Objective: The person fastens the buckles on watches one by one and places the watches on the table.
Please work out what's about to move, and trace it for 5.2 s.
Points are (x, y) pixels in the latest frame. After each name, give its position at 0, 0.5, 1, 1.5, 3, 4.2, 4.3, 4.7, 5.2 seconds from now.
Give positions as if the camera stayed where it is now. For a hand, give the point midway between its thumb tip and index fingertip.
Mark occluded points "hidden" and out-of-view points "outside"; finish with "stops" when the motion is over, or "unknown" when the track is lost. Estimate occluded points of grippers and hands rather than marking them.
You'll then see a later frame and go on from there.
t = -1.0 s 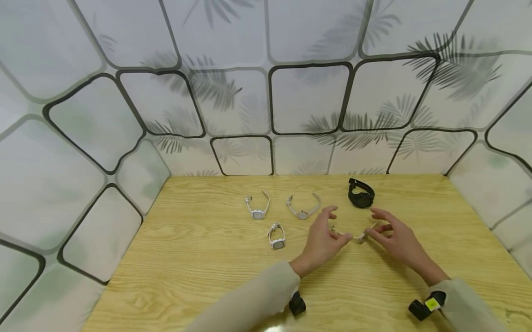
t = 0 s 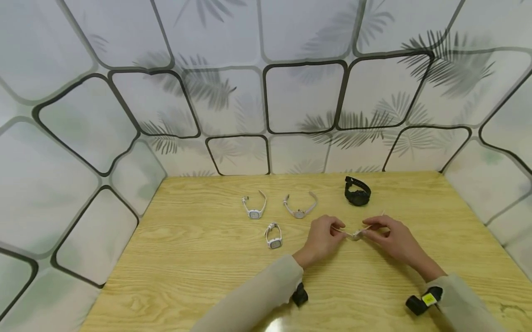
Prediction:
beige wristwatch: (356, 235) (356, 234) (355, 233) (355, 235) (349, 230) (341, 230) stops
left hand: (345, 230) (343, 230) (340, 229) (338, 221) (336, 215) (330, 209) stops
right hand: (362, 227) (361, 230) (365, 223) (364, 221) (362, 202) (353, 208) stops

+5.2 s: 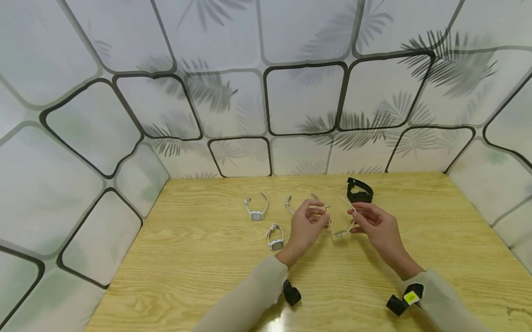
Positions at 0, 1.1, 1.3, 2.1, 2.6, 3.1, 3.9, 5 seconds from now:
right hand: (352, 209) (350, 213) (349, 214) (341, 217) (337, 219) (335, 219) (334, 222) (334, 225)

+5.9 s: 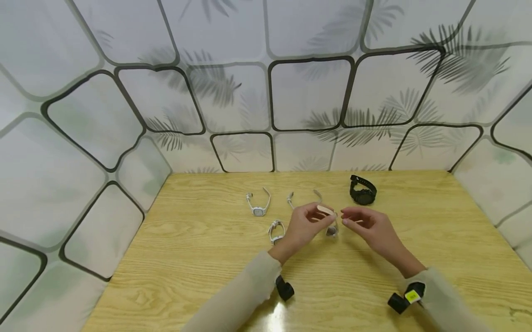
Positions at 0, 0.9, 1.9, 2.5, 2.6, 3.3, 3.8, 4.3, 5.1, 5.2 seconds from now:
right hand: (343, 215) (329, 208) (338, 203) (340, 203) (340, 203) (339, 204) (339, 206) stops

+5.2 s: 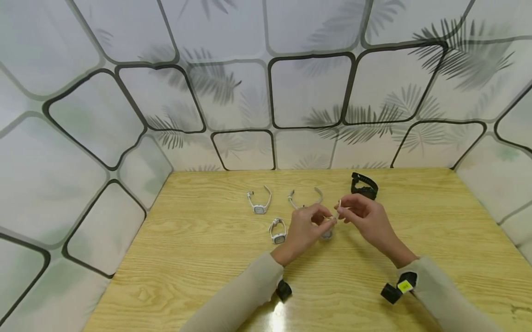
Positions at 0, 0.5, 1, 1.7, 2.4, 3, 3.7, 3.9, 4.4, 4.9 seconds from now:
left hand: (333, 218) (329, 216) (326, 214) (324, 213) (325, 213) (326, 213) (323, 211) stops
right hand: (339, 206) (339, 205) (337, 205) (332, 213) (334, 210) (332, 213) stops

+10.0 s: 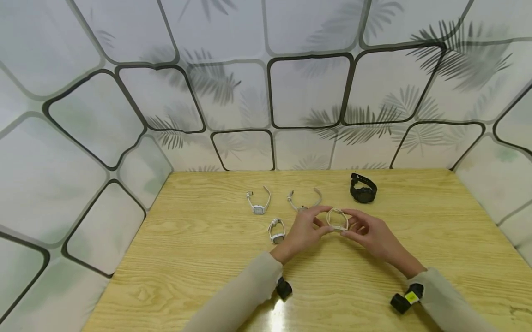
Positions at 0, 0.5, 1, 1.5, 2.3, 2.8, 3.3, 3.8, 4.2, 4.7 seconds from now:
beige wristwatch: (338, 221) (337, 228) (336, 232) stops
left hand: (333, 218) (334, 224) (332, 227) (332, 228) (332, 228) (332, 228) (325, 214) (315, 206) (301, 194) (297, 193)
right hand: (341, 221) (341, 229) (340, 233) (339, 235) (339, 235) (341, 229) (343, 214) (336, 204) (324, 197) (316, 196)

